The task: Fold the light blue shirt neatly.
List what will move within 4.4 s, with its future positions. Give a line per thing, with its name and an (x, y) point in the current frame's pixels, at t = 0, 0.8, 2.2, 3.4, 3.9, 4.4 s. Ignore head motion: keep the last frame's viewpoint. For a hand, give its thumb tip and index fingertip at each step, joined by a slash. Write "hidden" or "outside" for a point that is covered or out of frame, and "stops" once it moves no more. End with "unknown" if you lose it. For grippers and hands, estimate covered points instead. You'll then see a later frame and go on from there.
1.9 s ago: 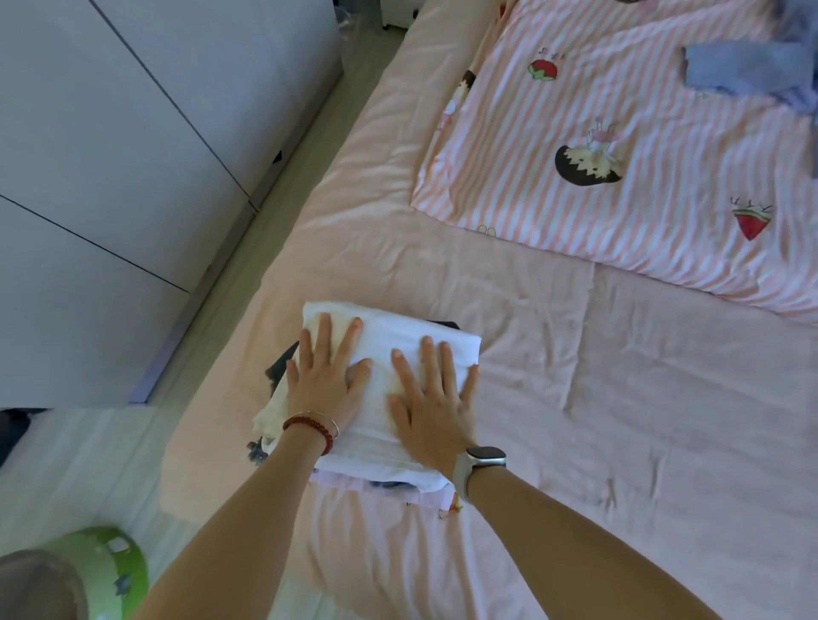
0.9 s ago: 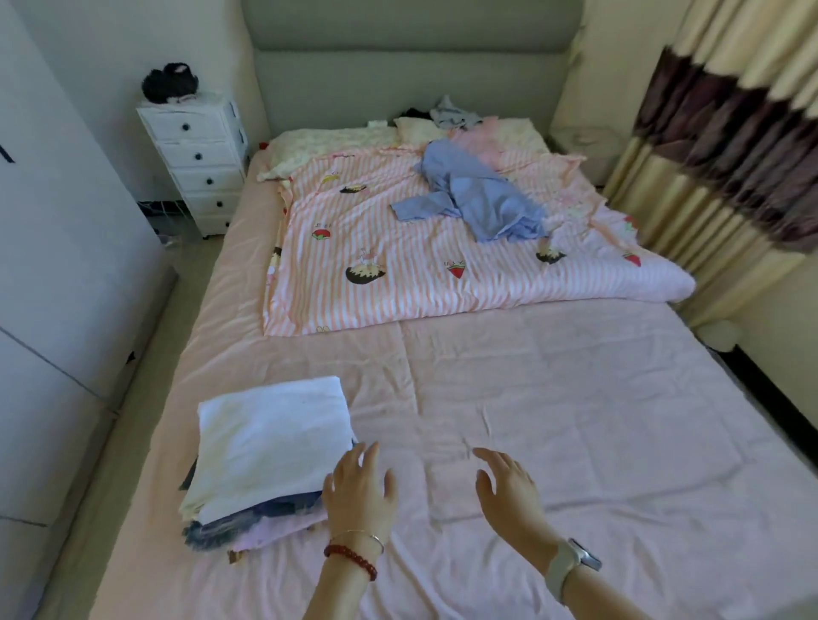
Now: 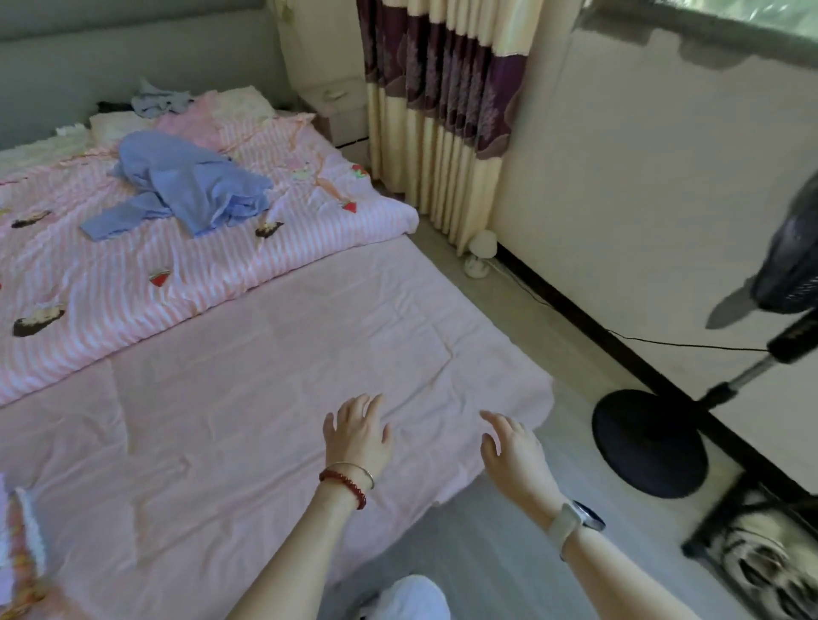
light blue button-up shirt: (185, 183) (185, 183) (185, 183) (207, 115) (254, 131) (261, 159)
left hand: (386, 419)/(382, 389) (514, 236)/(503, 228) (299, 112)/(284, 115) (254, 114)/(265, 121) (299, 131)/(311, 137) (266, 138)/(259, 146)
right hand: (484, 431)/(479, 411) (574, 242)/(565, 244) (333, 90)/(322, 94) (253, 137)/(234, 136) (312, 130)/(314, 132) (239, 128)/(228, 131)

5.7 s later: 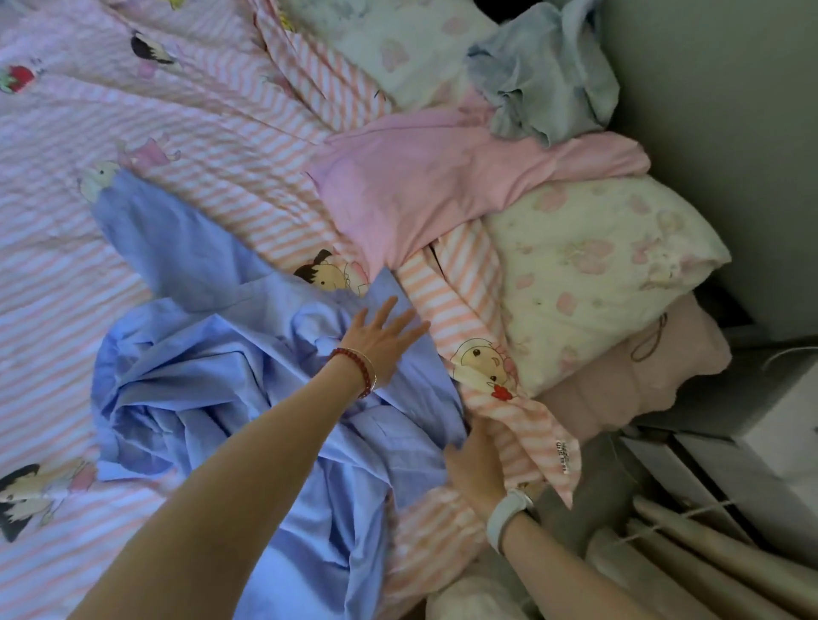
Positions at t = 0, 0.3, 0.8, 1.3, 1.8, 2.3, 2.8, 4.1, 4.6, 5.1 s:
light blue button-up shirt: (275, 409) (274, 413) outside hidden hidden hidden outside (88, 561) (162, 578) (217, 530)
left hand: (391, 347)/(426, 312) (387, 347)/(380, 344) unknown
right hand: (450, 441)/(457, 421) (463, 413)/(458, 409) (365, 288)/(376, 330) unknown

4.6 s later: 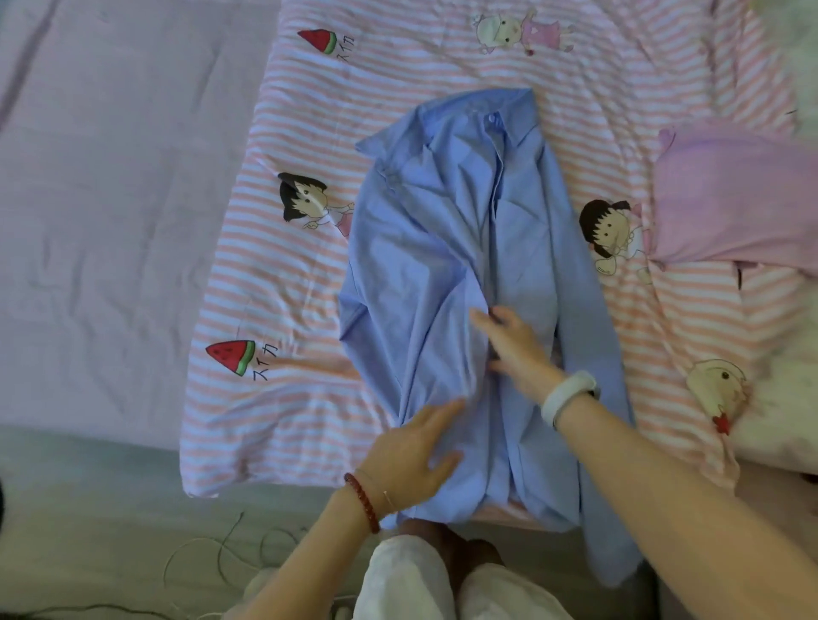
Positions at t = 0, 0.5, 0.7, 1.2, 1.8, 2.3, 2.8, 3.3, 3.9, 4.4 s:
light blue button-up shirt: (467, 313) (478, 312) (475, 319) (449, 321) (434, 321) (445, 325) (473, 324) (475, 314) (478, 320) (476, 337)
left hand: (462, 445)/(458, 395) (425, 381)/(404, 397) (383, 369)/(389, 387) (344, 405)/(317, 400) (250, 457)/(249, 448) (452, 470)/(449, 443) (451, 444)/(437, 438) (447, 392)/(449, 404) (483, 454)/(466, 474) (436, 463)/(434, 488)
right hand: (468, 313)/(473, 319) (500, 421)/(494, 428) (520, 422)/(514, 429) (478, 469)/(480, 478) (446, 486)/(441, 480) (559, 440)/(551, 440) (593, 448)/(608, 432) (599, 457)/(582, 445) (635, 506)/(626, 485) (685, 509)/(669, 492)

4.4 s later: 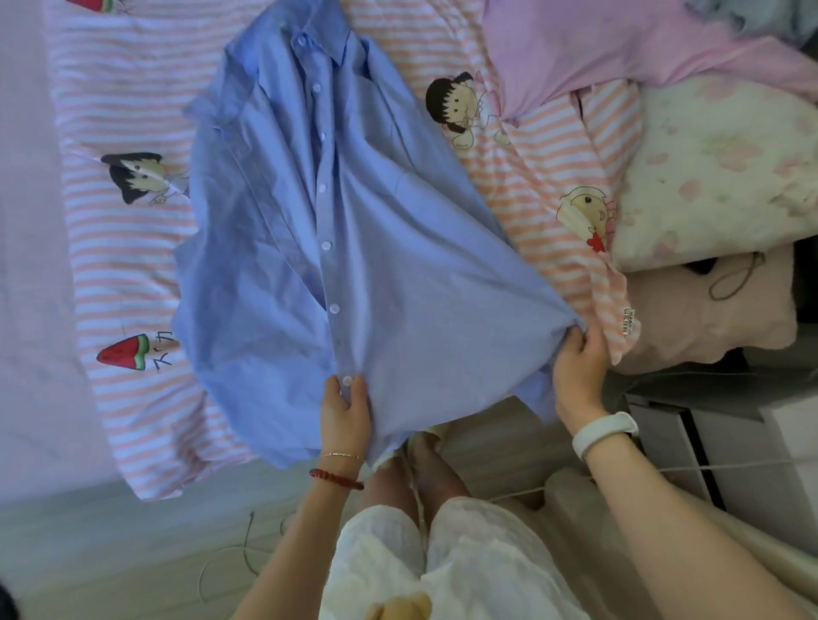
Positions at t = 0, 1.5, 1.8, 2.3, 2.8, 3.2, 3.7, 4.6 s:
light blue button-up shirt: (343, 243) (377, 273) (382, 275) (383, 281) (387, 293) (369, 273) (364, 256) (326, 192)
left hand: (352, 374)/(354, 394) (514, 348)/(481, 345) (477, 361)/(465, 352) (395, 425)/(401, 407) (456, 463)/(469, 444) (449, 461)/(444, 442) (376, 306)/(371, 294) (218, 71)/(210, 60)
right hand: (577, 326)/(563, 318) (556, 330)/(565, 353) (593, 305)/(606, 334) (629, 301)/(610, 306) (670, 338)/(654, 322) (596, 396)/(578, 382) (509, 248)/(495, 233) (318, 73)/(318, 79)

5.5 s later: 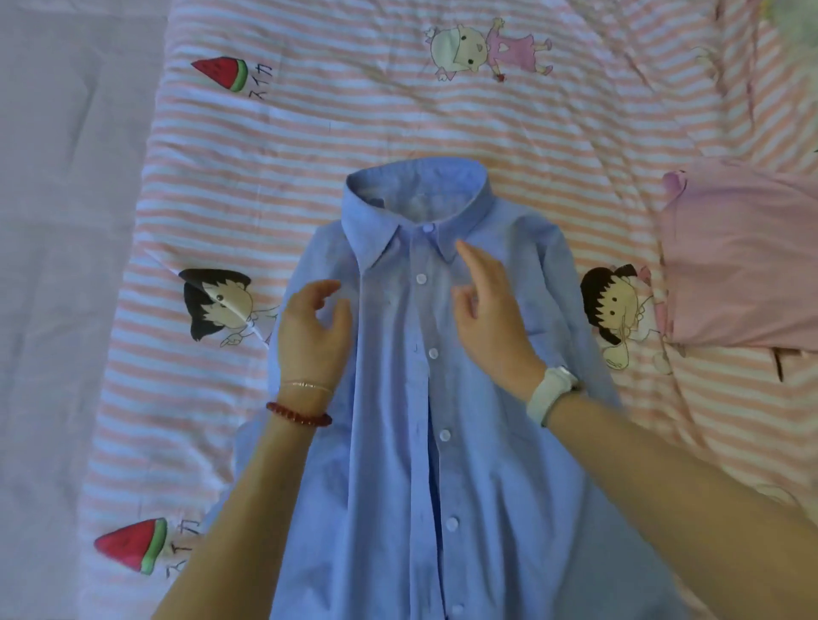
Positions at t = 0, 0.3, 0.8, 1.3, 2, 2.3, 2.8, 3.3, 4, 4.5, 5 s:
light blue button-up shirt: (435, 422) (438, 430) (447, 453) (386, 509) (284, 552) (365, 503) (357, 486) (284, 515) (394, 504) (415, 466) (427, 461)
left hand: (346, 297)/(337, 284) (296, 415)/(279, 426) (232, 489)/(248, 482) (92, 453)/(73, 469) (20, 419)/(22, 428) (100, 485)/(117, 493) outside outside (322, 509)/(350, 447) (266, 330)/(266, 288) (255, 276)/(249, 248)
right hand: (457, 287)/(454, 241) (416, 446)/(417, 408) (422, 526)/(427, 480) (236, 531)/(236, 453) (241, 450)/(253, 434) (187, 444)/(164, 392) (179, 469)/(174, 434) (120, 437)/(120, 400) (442, 410)/(383, 391) (510, 375)/(493, 390) (594, 388)/(595, 372)

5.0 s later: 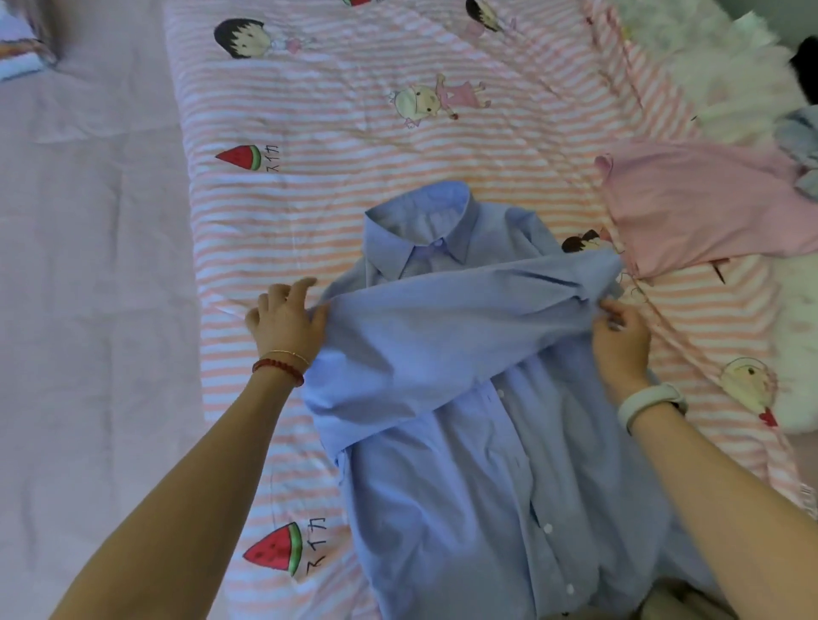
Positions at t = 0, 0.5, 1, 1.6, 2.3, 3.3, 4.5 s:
light blue button-up shirt: (492, 409) (481, 399) (472, 405) (477, 405) (524, 398) (608, 311) (670, 280)
left hand: (323, 301)/(310, 283) (273, 302)/(275, 315) (378, 402)/(370, 367) (537, 401)/(521, 364) (588, 397)/(576, 362) (712, 279)/(719, 234) (765, 217)/(753, 217)
right hand: (598, 315)/(595, 306) (423, 369)/(417, 340) (461, 354)/(459, 323) (642, 360)/(634, 365) (735, 375)/(735, 369) (810, 333)/(806, 319) outside

